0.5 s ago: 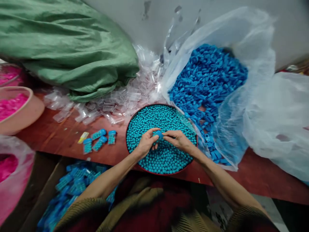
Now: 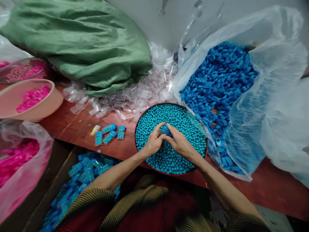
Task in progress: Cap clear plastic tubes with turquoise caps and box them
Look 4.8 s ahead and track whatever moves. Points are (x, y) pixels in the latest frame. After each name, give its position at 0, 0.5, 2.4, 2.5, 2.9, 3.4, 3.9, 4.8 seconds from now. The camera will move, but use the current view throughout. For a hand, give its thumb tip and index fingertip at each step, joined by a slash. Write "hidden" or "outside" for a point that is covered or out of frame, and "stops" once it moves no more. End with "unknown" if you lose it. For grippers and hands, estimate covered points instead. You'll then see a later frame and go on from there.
handful of clear plastic tubes: hidden hidden hidden hidden (143, 99) (148, 99) (154, 109) (161, 125)
left hand: (167, 135)/(166, 125) (169, 134)/(167, 131) (128, 107)/(127, 110) (131, 104)/(128, 105) (131, 97)/(131, 97) (142, 94)/(141, 91) (153, 100)/(153, 95) (159, 118)/(160, 114)
right hand: (164, 137)/(164, 124) (158, 145)/(161, 128) (159, 101)/(159, 93) (159, 95)/(160, 89) (149, 93)/(151, 88) (159, 97)/(153, 93) (152, 101)/(151, 100) (197, 101)/(190, 98)

